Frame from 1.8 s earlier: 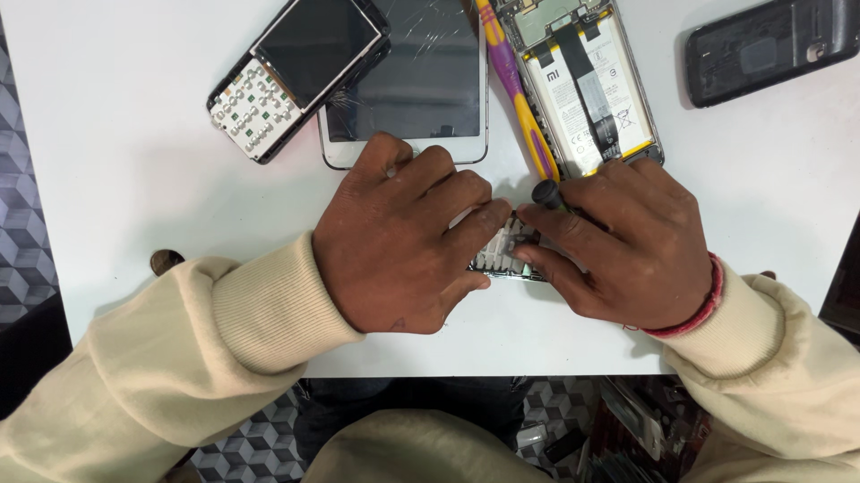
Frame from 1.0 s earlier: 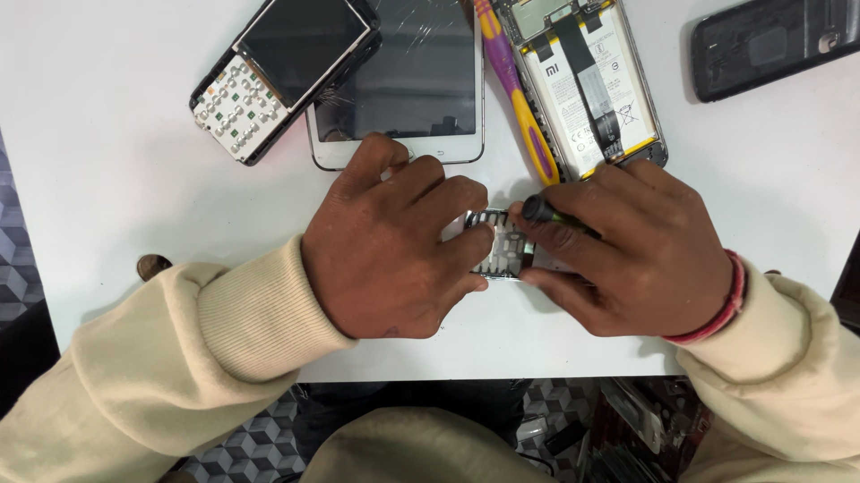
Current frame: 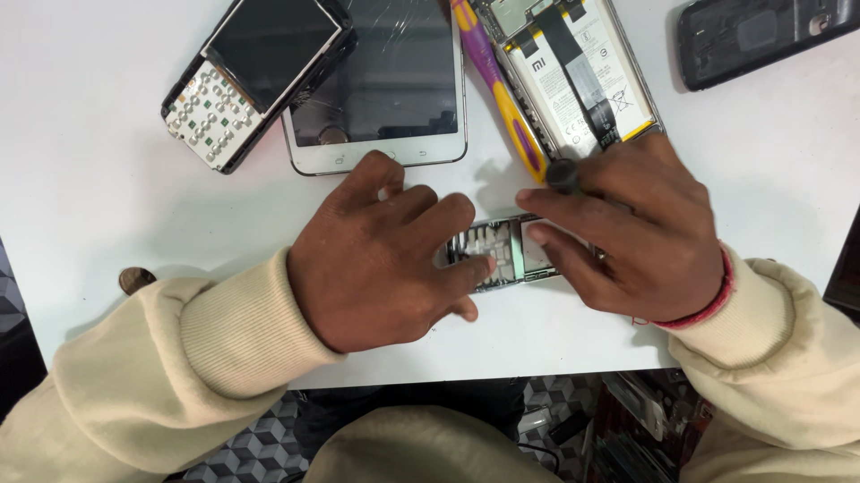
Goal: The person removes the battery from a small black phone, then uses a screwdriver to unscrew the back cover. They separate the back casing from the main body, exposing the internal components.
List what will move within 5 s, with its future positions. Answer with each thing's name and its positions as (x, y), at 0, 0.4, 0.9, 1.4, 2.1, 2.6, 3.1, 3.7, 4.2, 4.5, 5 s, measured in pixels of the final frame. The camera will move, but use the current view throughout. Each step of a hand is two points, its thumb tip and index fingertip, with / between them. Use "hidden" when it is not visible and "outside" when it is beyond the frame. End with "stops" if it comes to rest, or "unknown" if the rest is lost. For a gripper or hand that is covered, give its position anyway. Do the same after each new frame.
green and black screwdriver: (575, 195) (652, 199) (600, 269) (572, 306) outside (768, 115) (716, 132) (800, 114) stops
black phone housing with red label: (262, 81) (262, 81) (262, 81) (262, 81) (262, 81) (327, 95) (430, 164) (465, 210) (475, 214) (473, 205) (448, 208)
phone circuit board with screen and key contacts: (250, 79) (250, 79) (250, 79) (250, 79) (250, 79) (316, 92) (427, 167) (463, 213) (475, 222) (487, 217) (508, 213)
left hand: (463, 317)/(479, 268) (458, 335)/(477, 281) (463, 329)/(462, 285) (462, 326)/(467, 286) (382, 172)/(421, 125) (325, 135)/(330, 66) (462, 193)/(456, 68) (520, 236)/(480, 73) (448, 121)/(531, 77) (455, 126)/(542, 78) (410, 124)/(518, 93)
right hand: (534, 230)/(531, 203) (617, 220)/(611, 194) (615, 286)/(577, 228) (525, 301)/(589, 320) (807, 155)/outside (736, 102)/(767, 69) (675, 98)/(686, 65) (478, 281)/(522, 150) (470, 248)/(542, 114) (476, 238)/(563, 133) (491, 242)/(590, 130)

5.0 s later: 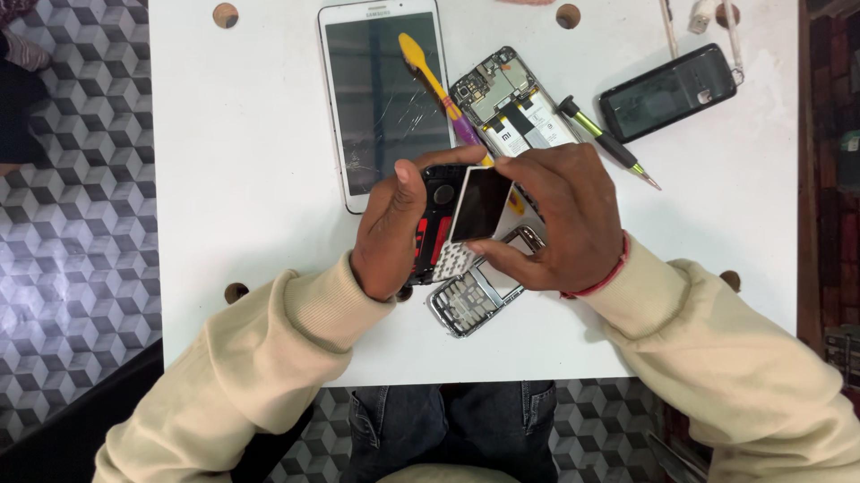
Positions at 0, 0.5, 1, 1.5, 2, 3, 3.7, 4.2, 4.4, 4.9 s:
black phone housing with red label: (434, 223) (440, 225) (445, 223) (433, 225) (449, 216) (467, 211) stops
phone circuit board with screen and key contacts: (472, 223) (564, 201) (582, 197) (453, 239) (450, 238) (466, 222) (479, 242) (474, 245) (471, 244) (467, 229)
left hand: (400, 166)/(477, 156) (395, 164)/(475, 155) (402, 169)/(476, 158) (405, 170)/(488, 162) (407, 172)/(492, 160) (481, 235)/(483, 183) (491, 242)/(483, 165) (459, 246)/(482, 160) (471, 240)/(475, 158) (459, 223)/(471, 157)
right hand: (468, 249)/(506, 165) (575, 226)/(552, 128) (601, 214)/(546, 130) (452, 261)/(488, 185) (449, 255)/(490, 219) (475, 245)/(524, 193) (506, 235)/(521, 248) (497, 234)/(499, 253) (488, 253)/(491, 251) (507, 212)/(499, 216)

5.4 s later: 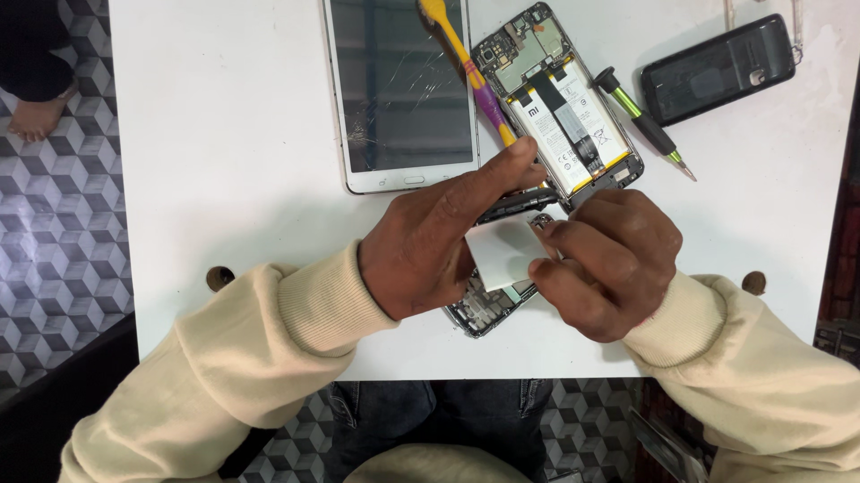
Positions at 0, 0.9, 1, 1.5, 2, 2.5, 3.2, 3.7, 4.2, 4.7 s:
black phone housing with red label: (513, 205) (530, 212) (522, 202) (523, 237) (518, 216) (519, 224) stops
phone circuit board with screen and key contacts: (505, 251) (504, 243) (506, 256) (506, 261) hidden hidden (523, 263) (528, 265) stops
left hand: (512, 243)/(525, 145) (491, 215)/(532, 173) (494, 225)/(545, 195) (496, 224)/(534, 191) (515, 286)/(525, 196) (517, 263)/(535, 263) (511, 253)/(508, 252) (513, 255)/(512, 255) (507, 248)/(510, 256) (510, 256)/(511, 257)
right hand: (529, 232)/(538, 256) (545, 207)/(533, 214) (554, 204)/(536, 211) (545, 236)/(536, 250) (537, 218)/(566, 234) (536, 240)/(558, 250) (543, 226)/(563, 240) (544, 226)/(555, 234) (542, 229)/(563, 239) (532, 244)/(553, 239)

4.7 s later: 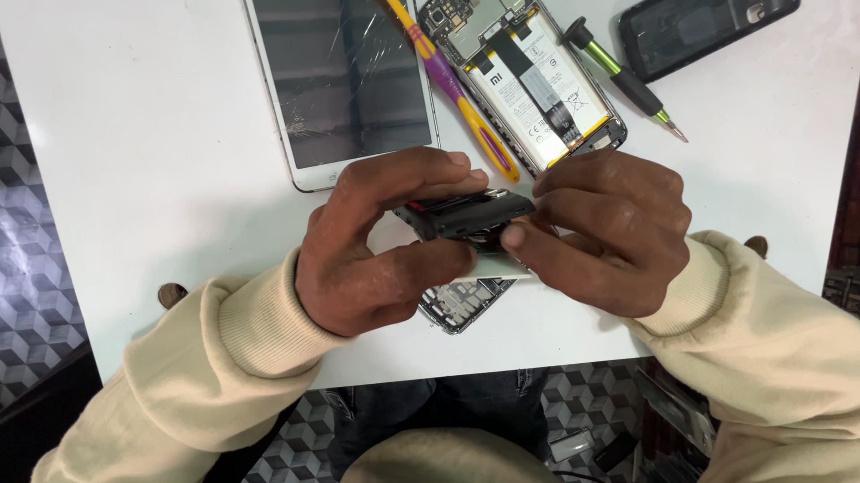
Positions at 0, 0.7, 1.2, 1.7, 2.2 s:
right hand: (495, 232)/(513, 228) (491, 228)/(522, 235) (503, 215)/(517, 227) (501, 225)/(530, 238) (540, 222)/(558, 214)

